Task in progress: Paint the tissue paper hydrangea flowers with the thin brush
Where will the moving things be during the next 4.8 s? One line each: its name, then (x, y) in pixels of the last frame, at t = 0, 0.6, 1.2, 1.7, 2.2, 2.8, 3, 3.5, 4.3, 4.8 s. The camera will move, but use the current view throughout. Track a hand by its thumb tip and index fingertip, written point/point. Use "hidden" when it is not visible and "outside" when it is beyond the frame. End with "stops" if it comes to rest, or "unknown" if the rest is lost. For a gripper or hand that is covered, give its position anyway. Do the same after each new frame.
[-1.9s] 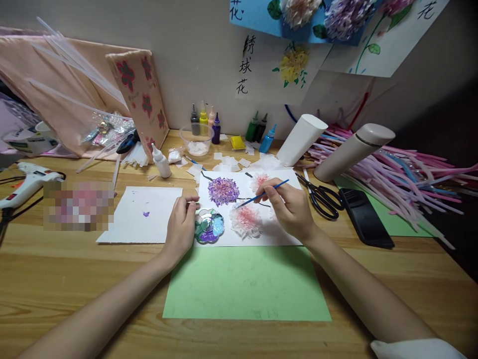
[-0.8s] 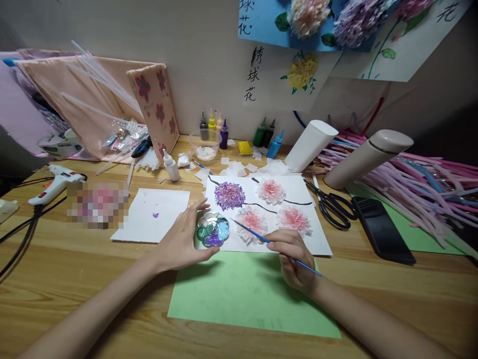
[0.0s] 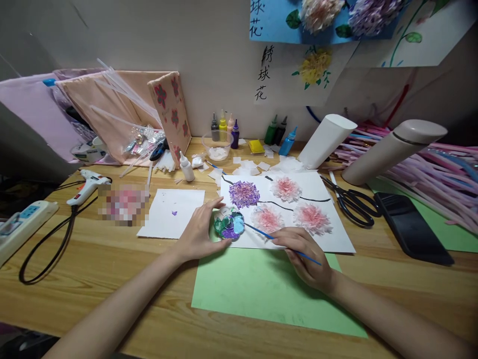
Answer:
thin blue paintbrush: (282, 243) (291, 238) (313, 239) (315, 233) (312, 230) (307, 230) (305, 229) (305, 228) (307, 227) (309, 225)
left hand: (229, 239)/(225, 199) (230, 236)/(226, 200) (232, 241)/(226, 200) (223, 208)/(223, 214) (218, 208)/(223, 208) stops
right hand: (287, 250)/(275, 243) (297, 245)/(284, 237) (305, 241)/(302, 237) (310, 236)/(306, 232) (312, 233)/(304, 229) (307, 233)/(299, 226) (305, 233)/(297, 227) (304, 230)/(297, 225) (308, 231)/(301, 225) (308, 229)/(301, 221)

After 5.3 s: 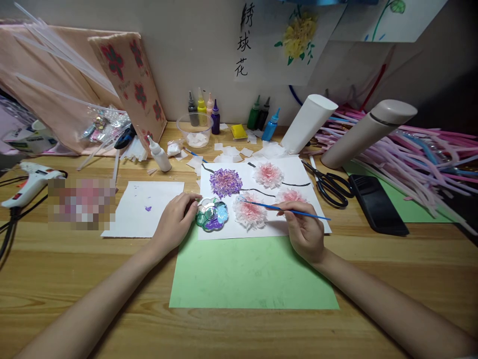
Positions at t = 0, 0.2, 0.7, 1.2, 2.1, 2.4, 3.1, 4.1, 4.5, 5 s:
thin blue paintbrush: (288, 210) (290, 211) (291, 211) (290, 214) (292, 212) (292, 216) (261, 229) (278, 211) (359, 178) (341, 154)
flower-shaped paint palette: (211, 214) (212, 214) (212, 214) (212, 214) (212, 215) (212, 215) (212, 214) (201, 204) stops
left hand: (198, 201)/(203, 200) (197, 202)/(202, 200) (197, 202)/(202, 200) (197, 201)/(203, 200) (198, 202)/(203, 200) (198, 201)/(203, 200) (196, 202)/(202, 200) (232, 235)/(249, 230) (289, 273)/(293, 239) (292, 263)/(284, 223)
right hand: (285, 214)/(280, 207) (286, 214)/(281, 207) (288, 214)/(283, 208) (286, 217)/(283, 210) (288, 216)/(282, 210) (288, 220)/(283, 215) (269, 234)/(257, 230) (277, 210)/(270, 212) (360, 183)/(352, 181) (353, 145)/(327, 155)

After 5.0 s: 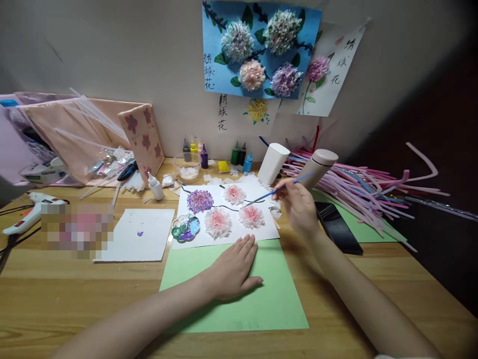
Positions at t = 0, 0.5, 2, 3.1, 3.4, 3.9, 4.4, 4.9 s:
thin blue paintbrush: (282, 188) (241, 218) (232, 220) (232, 222) (231, 222) (220, 230) (232, 225) (231, 225)
left hand: (264, 281)/(258, 245) (253, 267)/(253, 256) (246, 259)/(245, 263) (246, 259)/(244, 263) stops
right hand: (286, 183)/(276, 188) (241, 219)/(233, 219) (232, 224)/(223, 220) (231, 225)/(222, 221) (231, 225)/(221, 221) (223, 233)/(213, 231) (233, 227)/(221, 223) (232, 227)/(221, 224)

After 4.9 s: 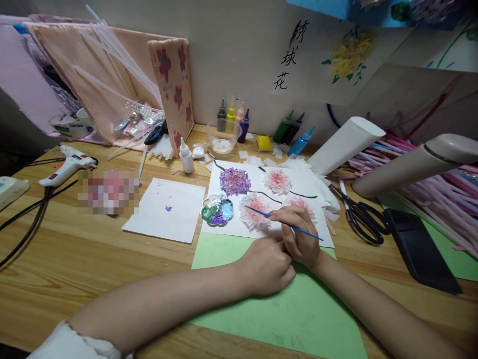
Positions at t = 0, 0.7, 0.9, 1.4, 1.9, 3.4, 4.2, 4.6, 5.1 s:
thin blue paintbrush: (284, 222) (277, 228) (272, 227) (296, 226) (300, 216) (300, 215) (299, 214) (284, 229) (272, 228)
right hand: (283, 224)/(271, 219) (280, 231)/(265, 226) (275, 230)/(261, 225) (294, 227)/(282, 222) (298, 217)/(286, 215) (297, 216)/(286, 214) (297, 215)/(285, 213) (284, 231)/(269, 225) (274, 230)/(259, 226)

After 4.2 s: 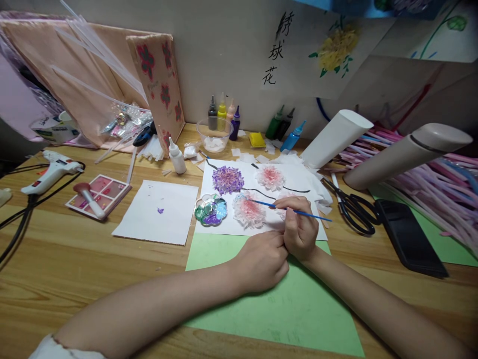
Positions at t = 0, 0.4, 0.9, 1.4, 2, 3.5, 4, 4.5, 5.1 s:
thin blue paintbrush: (291, 210) (275, 226) (264, 225) (293, 216) (289, 214) (270, 226) (292, 215) stops
right hand: (288, 211)/(277, 209) (276, 228)/(261, 223) (266, 228)/(251, 224) (294, 217)/(277, 213) (291, 215)/(273, 213) (273, 229)/(259, 225) (292, 216)/(277, 215) stops

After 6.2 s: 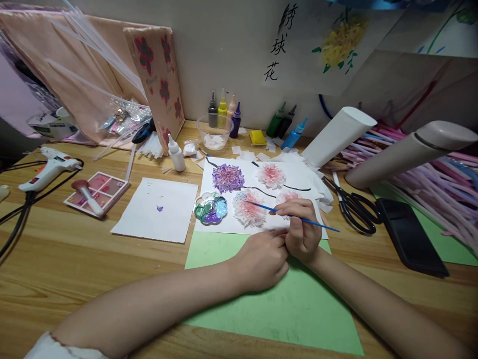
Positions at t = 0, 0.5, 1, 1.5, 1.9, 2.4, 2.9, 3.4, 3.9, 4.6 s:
thin blue paintbrush: (294, 216) (296, 213) (296, 214) (273, 225) (263, 226) (294, 217) (285, 216) stops
left hand: (288, 259)/(289, 254) (288, 259)/(289, 253) (288, 258)/(289, 253) (288, 265)/(289, 256) (286, 266)/(283, 260) (287, 259)/(286, 256) (285, 261)/(282, 259) stops
right hand: (294, 218)/(277, 214) (296, 214)/(279, 212) (297, 215)/(281, 214) (277, 228)/(261, 226) (269, 230)/(254, 228) (287, 216)/(277, 213) (280, 215)/(271, 213) stops

